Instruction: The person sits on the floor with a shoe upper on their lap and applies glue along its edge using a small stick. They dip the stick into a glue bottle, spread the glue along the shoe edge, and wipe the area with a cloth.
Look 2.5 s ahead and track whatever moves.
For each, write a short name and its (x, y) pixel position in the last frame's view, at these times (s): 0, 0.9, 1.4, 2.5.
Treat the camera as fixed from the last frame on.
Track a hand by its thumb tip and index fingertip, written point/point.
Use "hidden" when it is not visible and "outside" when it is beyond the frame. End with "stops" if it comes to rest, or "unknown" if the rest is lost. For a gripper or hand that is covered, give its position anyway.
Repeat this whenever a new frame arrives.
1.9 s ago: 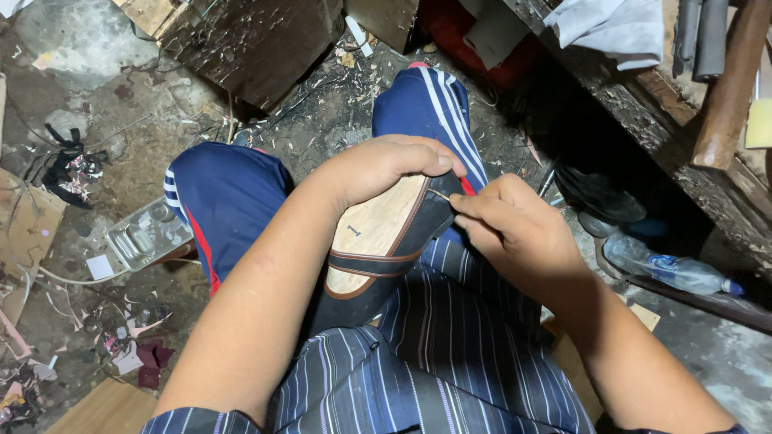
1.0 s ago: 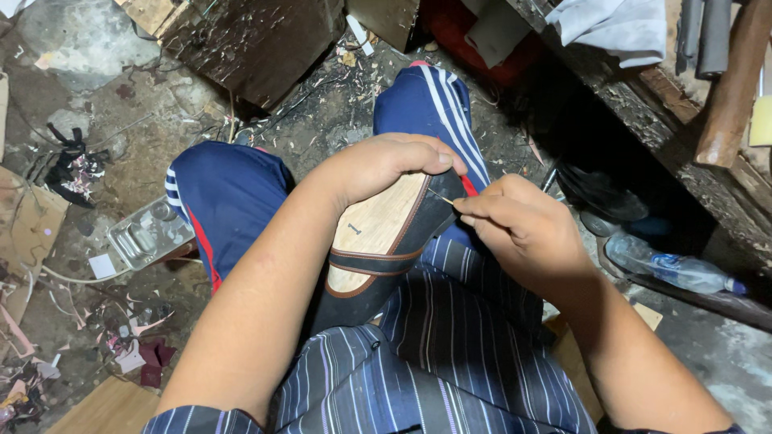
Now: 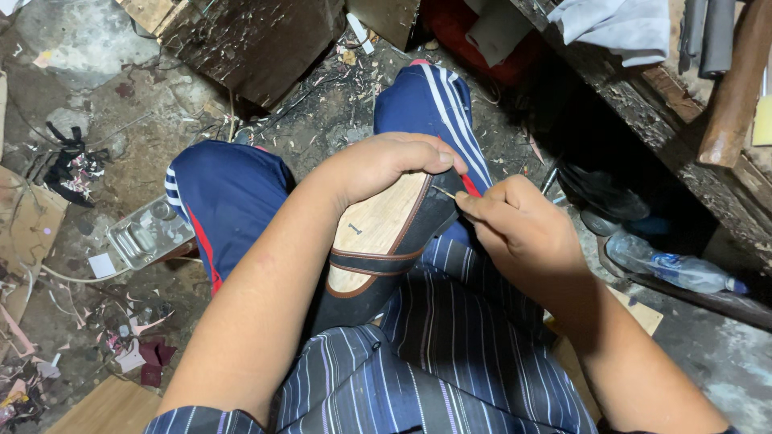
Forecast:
thin wooden stick: (448, 194) (447, 198) (449, 197) (692, 17)
left hand: (442, 159)/(462, 172) (443, 160)/(461, 171) (443, 157)/(461, 170) (456, 174)/(470, 180)
right hand: (468, 213)/(460, 200) (470, 222)/(458, 205) (470, 216)/(466, 197) (636, 19)/(655, 1)

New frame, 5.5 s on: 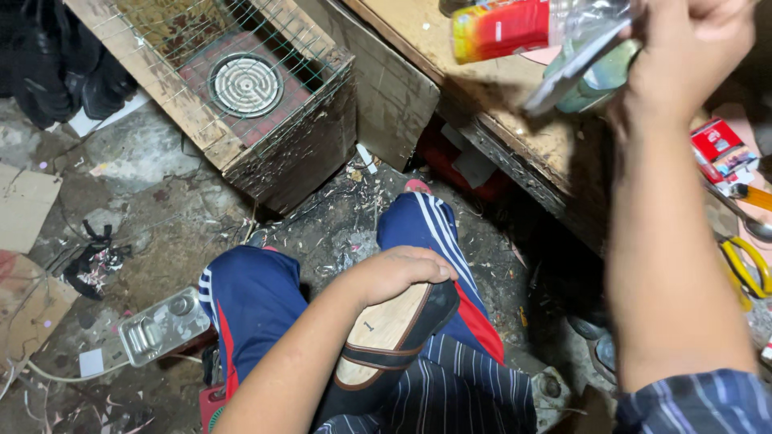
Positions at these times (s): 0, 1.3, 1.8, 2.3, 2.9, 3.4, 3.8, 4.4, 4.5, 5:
thin wooden stick: hidden hidden hidden hidden (473, 349) (489, 341) (484, 345) (468, 349) (463, 353) (454, 345)
white cloth: (579, 66) hidden hidden (563, 221) (461, 287) (463, 291) (464, 290) (463, 286) stops
plastic bottle with red and yellow label: (521, 28) hidden (517, 78) hidden hidden hidden hidden hidden hidden hidden

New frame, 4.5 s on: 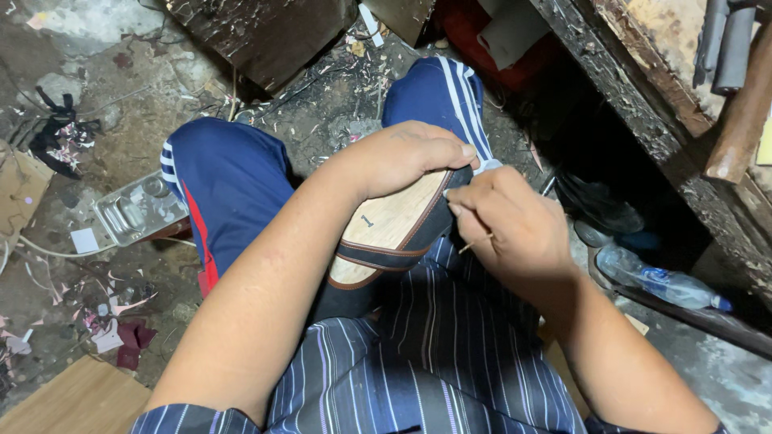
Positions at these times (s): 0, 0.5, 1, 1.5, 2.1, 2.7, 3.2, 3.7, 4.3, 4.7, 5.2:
thin wooden stick: (475, 244) (466, 234) (482, 234) (482, 213) (478, 234) (500, 145) (464, 155) (456, 189) (446, 189) (449, 191) (445, 196)
white cloth: (489, 166) (490, 162) (488, 163) (450, 179) (487, 159) (475, 161) (465, 159) (482, 167) stops
left hand: (468, 154)/(474, 167) (468, 154)/(473, 170) (463, 152)/(472, 166) (464, 149)/(470, 166) (460, 150)/(471, 162) (458, 150)/(479, 122) (441, 141)/(457, 151) (439, 142)/(457, 160) stops
right hand: (458, 205)/(456, 193) (458, 201)/(464, 195) (460, 202)/(460, 192) (461, 187)/(462, 185) (458, 205)/(454, 193) (474, 142)/(476, 128) (469, 155)/(479, 139) (486, 214)/(477, 192) (484, 224)/(464, 197) (477, 217)/(464, 195) (476, 220)/(461, 201)

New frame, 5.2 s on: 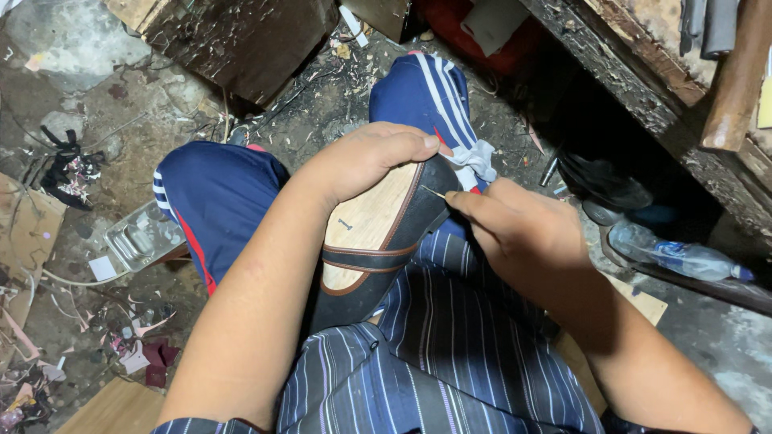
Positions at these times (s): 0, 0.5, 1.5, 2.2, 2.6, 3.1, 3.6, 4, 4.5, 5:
thin wooden stick: (437, 194) (442, 190) (434, 190) (438, 188) (437, 191) (439, 191) (443, 196) (441, 191) (433, 181) (452, 178)
left hand: (429, 144)/(448, 157) (429, 143)/(450, 159) (428, 144)/(447, 157) (428, 142)/(447, 156) (429, 145)/(447, 158) (428, 145)/(444, 157) (435, 147)/(445, 163) (436, 145)/(442, 162) (435, 131)/(431, 154) (423, 143)/(435, 159)
right hand: (470, 215)/(453, 198) (471, 213)/(456, 192) (463, 216)/(452, 198) (465, 210)/(456, 195) (465, 214)/(453, 197) (466, 220)/(458, 202) (471, 220)/(460, 205) (468, 223)/(456, 200) (464, 205)/(450, 188) (483, 198)/(463, 188)

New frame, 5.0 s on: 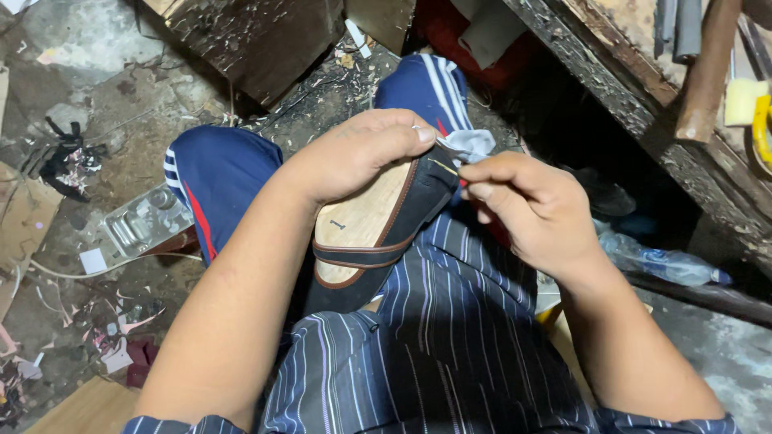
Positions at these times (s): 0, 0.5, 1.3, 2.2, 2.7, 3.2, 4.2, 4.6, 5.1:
thin wooden stick: (449, 170) (439, 194) (435, 196) (437, 201) (437, 195) (435, 190) (437, 195) (437, 196) (437, 206)
left hand: (424, 136)/(434, 154) (439, 147)/(434, 167) (431, 154)/(430, 175) (431, 152)/(429, 174) (430, 148)/(428, 169) stops
right hand: (477, 189)/(459, 180) (459, 213)/(454, 197) (459, 219)/(453, 203) (463, 220)/(454, 206) (462, 215)/(450, 198) (456, 216)/(450, 198) (456, 218)/(450, 201) (454, 219)/(449, 202) (459, 223)/(445, 212)

